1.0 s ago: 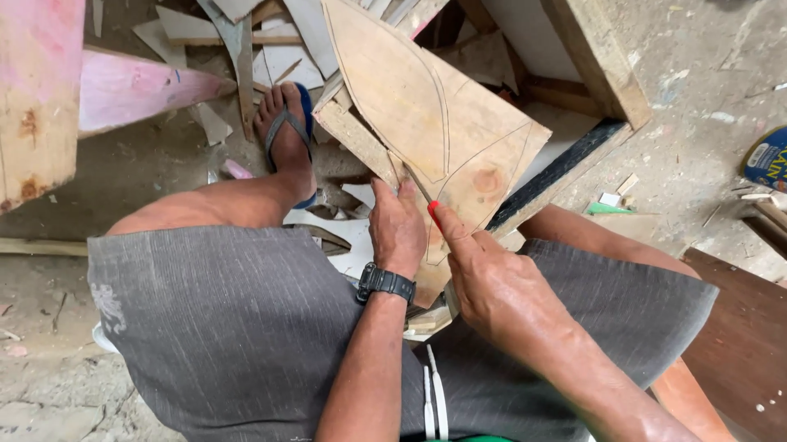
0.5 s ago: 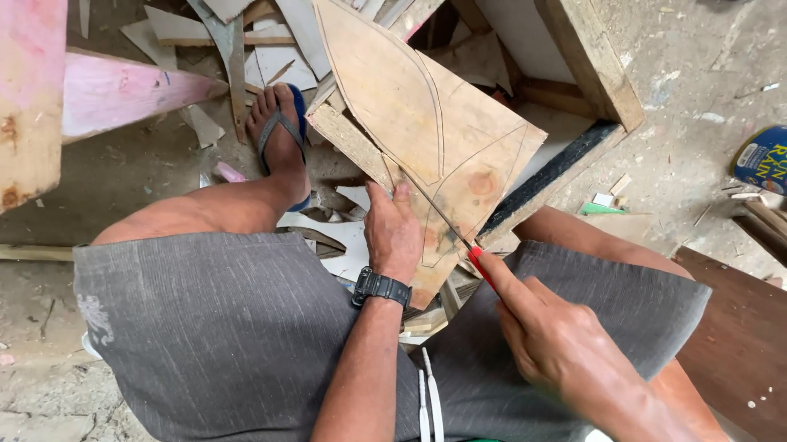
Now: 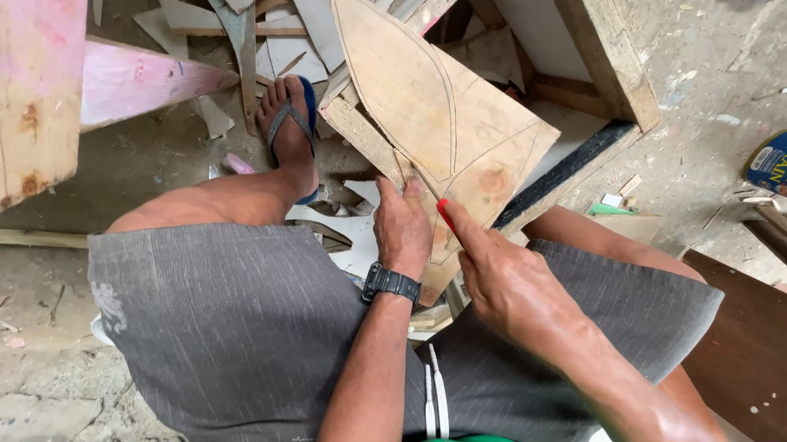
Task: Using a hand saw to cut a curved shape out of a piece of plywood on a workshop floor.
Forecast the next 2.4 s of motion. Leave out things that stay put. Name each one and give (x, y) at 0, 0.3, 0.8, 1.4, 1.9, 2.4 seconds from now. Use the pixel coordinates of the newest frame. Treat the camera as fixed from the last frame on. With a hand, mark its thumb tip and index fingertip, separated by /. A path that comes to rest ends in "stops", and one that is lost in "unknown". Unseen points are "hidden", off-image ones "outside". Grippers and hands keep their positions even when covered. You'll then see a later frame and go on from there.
red-handled hand saw: (441, 204) (479, 250) (444, 205) (444, 204) (486, 259) (453, 220)
left hand: (411, 178)/(404, 190) (410, 178)/(404, 188) (413, 180)/(405, 183) (412, 180)/(401, 186) (407, 176)/(398, 183) (410, 181)/(388, 171)
right hand: (466, 261)/(447, 200) (511, 319)/(496, 251) (460, 262)/(445, 202) (465, 254)/(446, 201) (518, 324)/(501, 259) (480, 279)/(458, 215)

